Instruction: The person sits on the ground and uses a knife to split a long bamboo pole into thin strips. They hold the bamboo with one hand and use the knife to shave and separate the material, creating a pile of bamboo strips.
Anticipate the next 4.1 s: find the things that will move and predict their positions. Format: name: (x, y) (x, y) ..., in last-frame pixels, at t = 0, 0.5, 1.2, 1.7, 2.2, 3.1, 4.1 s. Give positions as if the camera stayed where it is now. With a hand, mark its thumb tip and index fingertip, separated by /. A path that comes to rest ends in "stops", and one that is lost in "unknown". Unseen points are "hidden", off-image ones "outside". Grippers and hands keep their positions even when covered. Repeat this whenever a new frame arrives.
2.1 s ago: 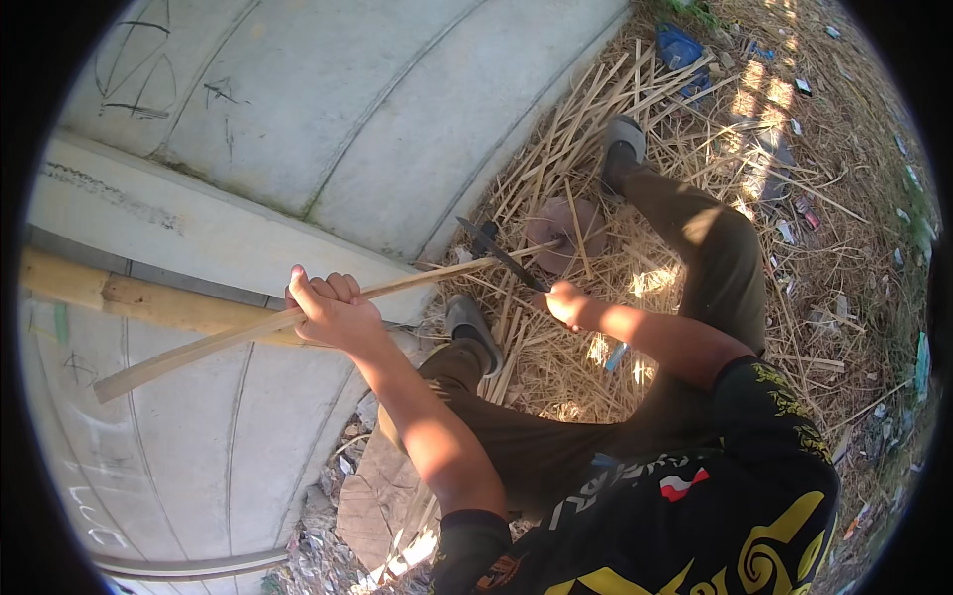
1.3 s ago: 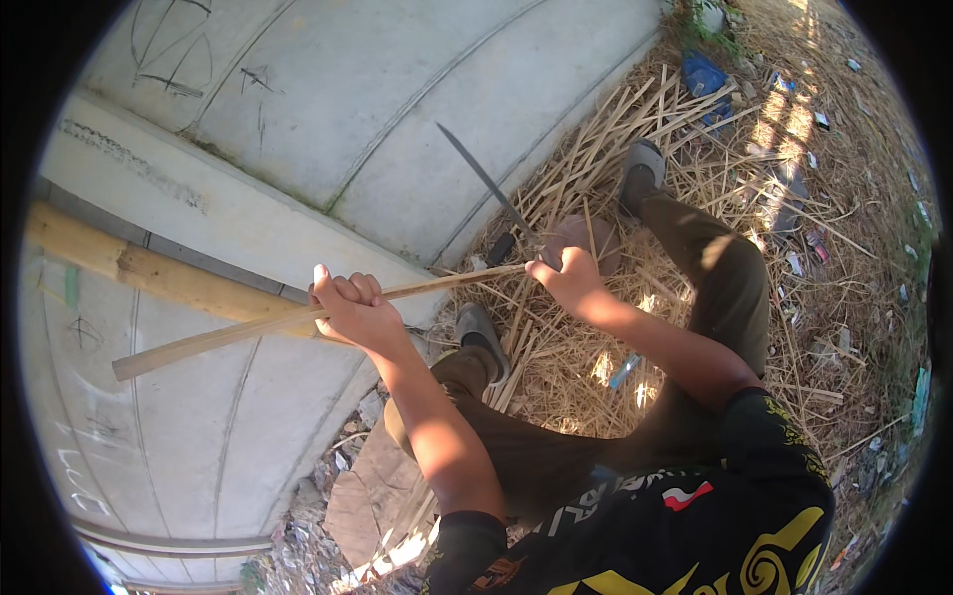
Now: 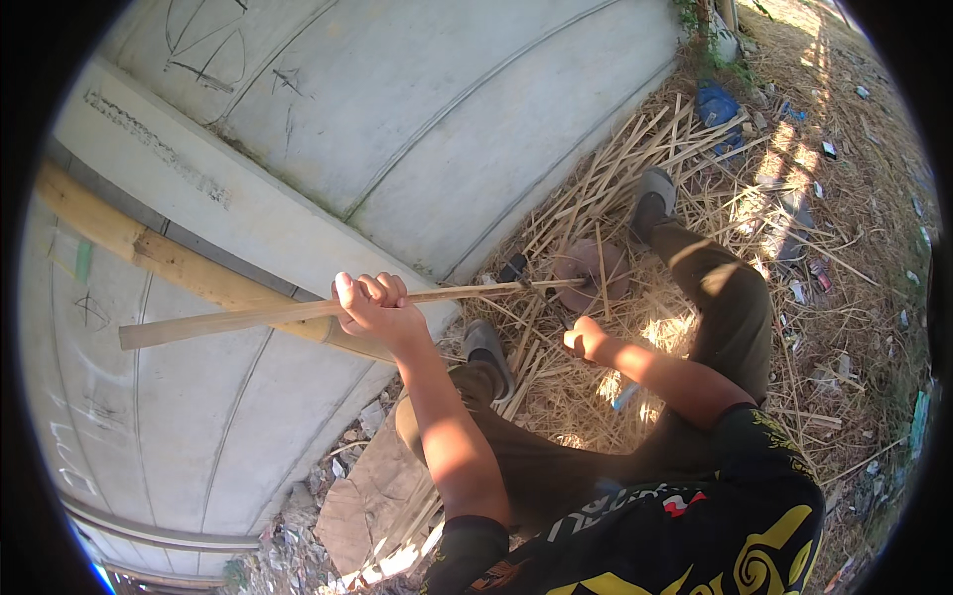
large black knife: (545, 295) (546, 290) (582, 305) (544, 208) (609, 224) (577, 251) (540, 275)
left hand: (342, 276)/(365, 303) (341, 281)/(366, 306) (349, 280)/(363, 310) (335, 278)/(352, 313) stops
right hand: (564, 344)/(575, 349) (571, 334)/(576, 339) (584, 335)/(591, 339) (543, 287)/(549, 297) (566, 286)/(570, 308) (547, 315)/(550, 326) (557, 326)/(566, 335)

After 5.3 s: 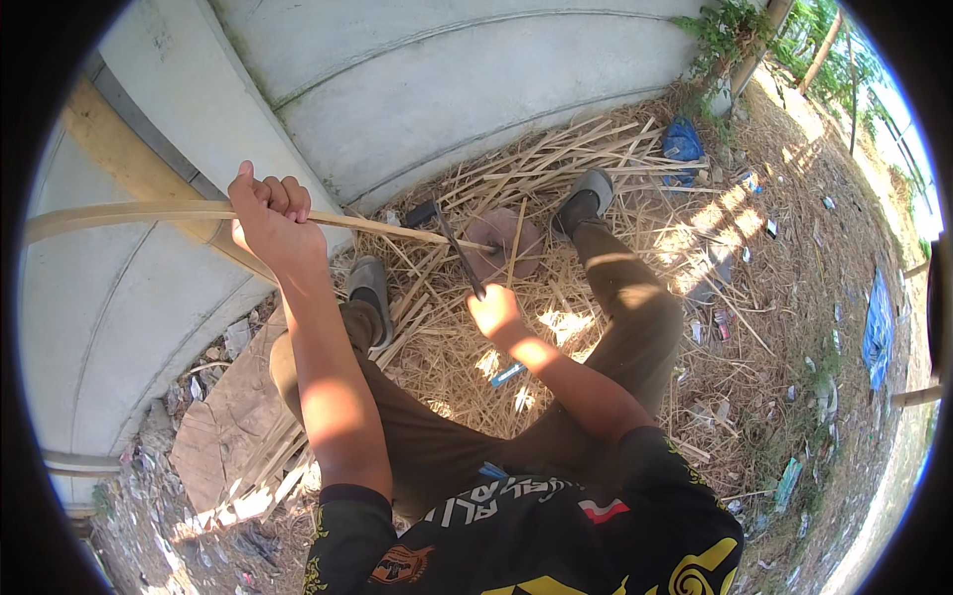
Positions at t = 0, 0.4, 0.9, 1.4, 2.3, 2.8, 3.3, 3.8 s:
long bamboo strip: (319, 217) (241, 212) (319, 221) (318, 214) (321, 217) (329, 187) (352, 154) (266, 207)
large black knife: (459, 250) (422, 209) (404, 248) (436, 220) (491, 292) (512, 283) (522, 264) (590, 127)
left hand: (245, 167)/(256, 218) (256, 168)/(267, 221) (246, 175)/(260, 220) (245, 167)/(256, 212) (250, 169)/(258, 217) (407, 180)/(402, 207) (448, 212)/(438, 215) (420, 200)/(408, 189)
right hand: (472, 298)/(482, 306) (444, 287)/(455, 285) (443, 298)/(450, 301) (443, 281)/(451, 294) (485, 312)/(483, 317) (510, 309)/(514, 319) (509, 271)/(514, 285) (593, 194)/(608, 215)

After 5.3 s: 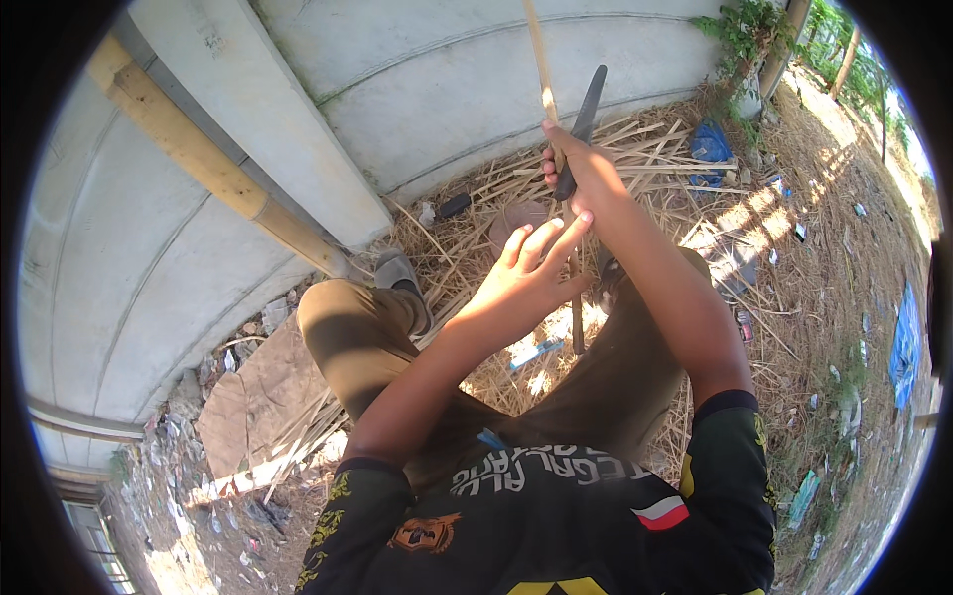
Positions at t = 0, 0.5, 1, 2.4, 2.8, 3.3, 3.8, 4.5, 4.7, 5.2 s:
long bamboo strip: (552, 119) (577, 205) (553, 296) (417, 290) (426, 294) (424, 273) (423, 300) (423, 287) (413, 256) (431, 230)
large black knife: (585, 122) (604, 137) (568, 177) (567, 157) (573, 153) (566, 157) (547, 156) (557, 146) stops
left hand: (556, 292)/(590, 280) (564, 294)/(582, 282) (567, 285)/(576, 269) (161, 461)/(190, 421) (208, 531)/(247, 455) (161, 483)/(210, 404) (132, 511)/(185, 406) (142, 516)/(205, 447) (148, 472)/(211, 383) (242, 344)/(335, 260)
right hand: (546, 124)/(552, 147) (571, 126)/(577, 138) (546, 184)/(557, 187) (545, 168)/(551, 175) (547, 168)/(555, 174) (540, 174)/(550, 182) (530, 174)/(545, 196) (548, 172)/(561, 187) stops

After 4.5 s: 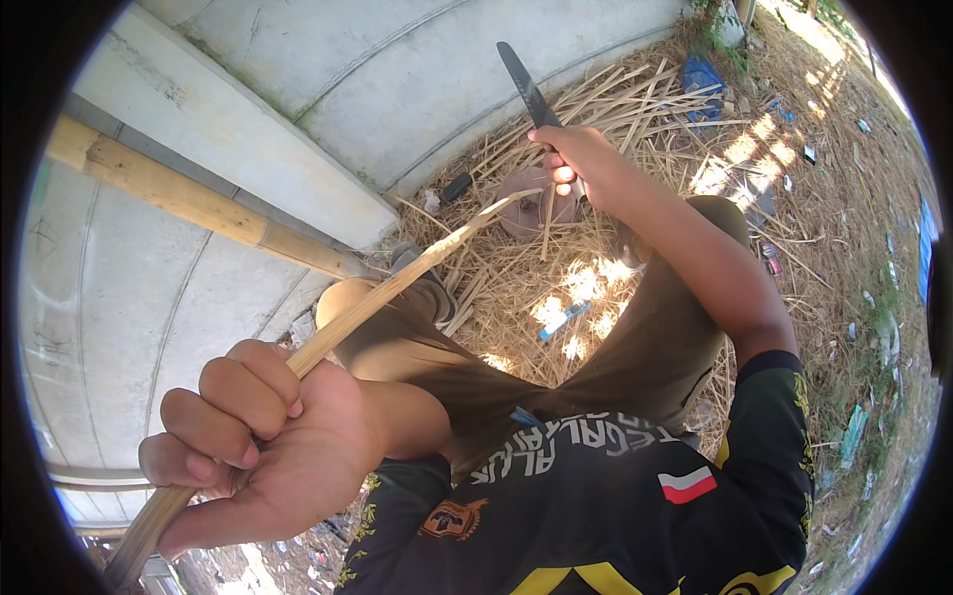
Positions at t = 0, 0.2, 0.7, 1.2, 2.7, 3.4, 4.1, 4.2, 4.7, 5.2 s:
long bamboo strip: (402, 278) (388, 249) (404, 218) (362, 256) (270, 195) (251, 234) (250, 244) (250, 250) (223, 259) (235, 264)
large black knife: (538, 107) (536, 102) (543, 105) (515, 111) (446, 192) (572, 48) (418, 190) (400, 118) (423, 201) (496, 1)
left hand: (171, 541)/(209, 470) (175, 501)/(209, 410) (242, 368)/(315, 269) (208, 442)/(254, 333) (270, 216)/(323, 183) (237, 262)/(281, 220) (242, 272)/(290, 227) (237, 278)/(285, 233) (208, 285)/(260, 232) (211, 306)/(263, 244)
right hand: (535, 135)/(551, 147) (535, 133)/(549, 144) (541, 136)/(554, 145) (522, 148)/(538, 164) (486, 236)/(500, 249) (497, 157)/(510, 179) (477, 244)/(491, 247) (463, 200)/(479, 206) (472, 240)/(487, 249) (463, 132)/(490, 163)

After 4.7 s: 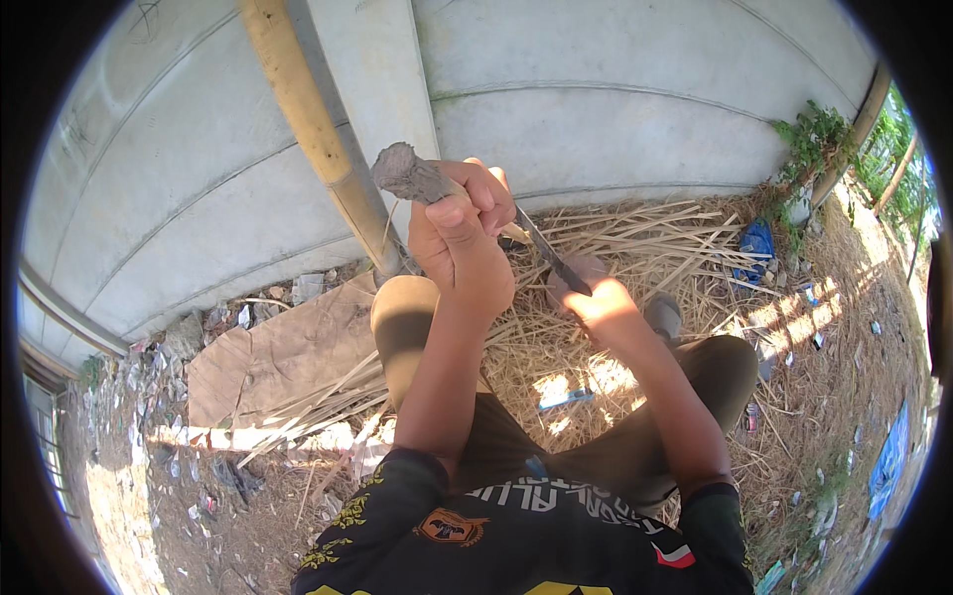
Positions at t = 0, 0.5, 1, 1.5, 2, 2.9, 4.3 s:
long bamboo strip: (444, 189) (441, 201) (499, 214) (458, 208) (487, 239) (508, 256) (549, 252)
large black knife: (542, 245) (728, 157) (542, 237) (636, 165) (547, 239) (514, 210) (501, 234)
left hand: (430, 202)/(483, 192) (400, 222)/(463, 202) (471, 235)/(514, 220) (408, 223)/(472, 207) (445, 244)/(491, 234) (476, 268)/(515, 250) (537, 201)/(493, 250)
right hand: (566, 300)/(572, 314) (646, 224)/(650, 258) (543, 317)/(560, 324) (582, 257)/(603, 289) (532, 315)/(553, 327) (526, 302)/(538, 322) (518, 313)/(525, 329)

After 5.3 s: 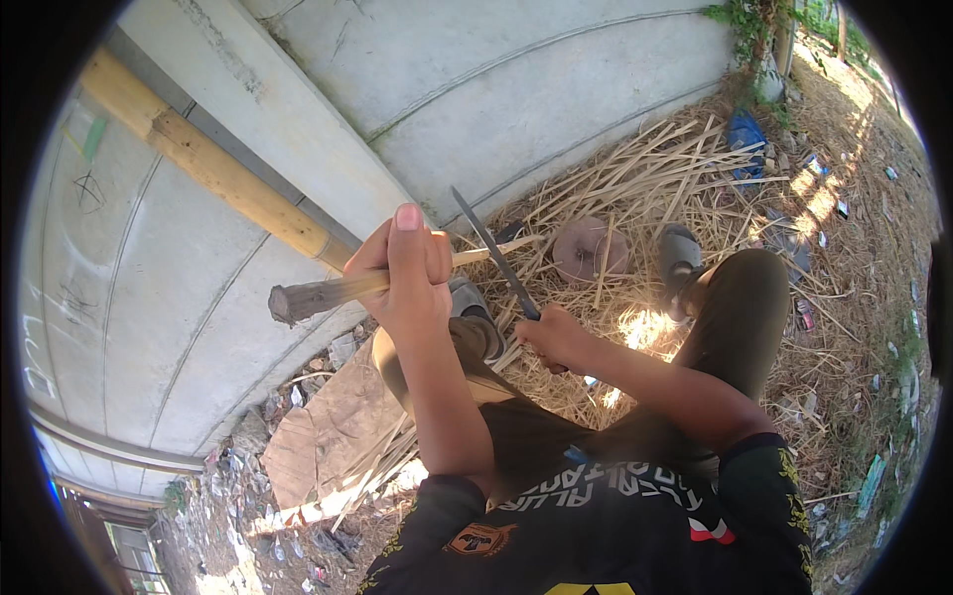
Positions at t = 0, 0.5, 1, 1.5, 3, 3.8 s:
long bamboo strip: (456, 259) (428, 267) (417, 266) (408, 263) (404, 261) (425, 263)
large black knife: (497, 256) (601, 210) (619, 182) (605, 168) (490, 209) (547, 131)
left hand: (403, 210)/(401, 275) (373, 240)/(368, 291) (362, 234)/(359, 288) (347, 229)/(352, 285) (350, 224)/(361, 266) (386, 220)/(379, 277)
right hand: (521, 335)/(536, 341) (539, 289)/(550, 305) (540, 280)/(558, 292) (531, 275)/(541, 293) (531, 278)/(553, 294) (530, 244)/(551, 265)

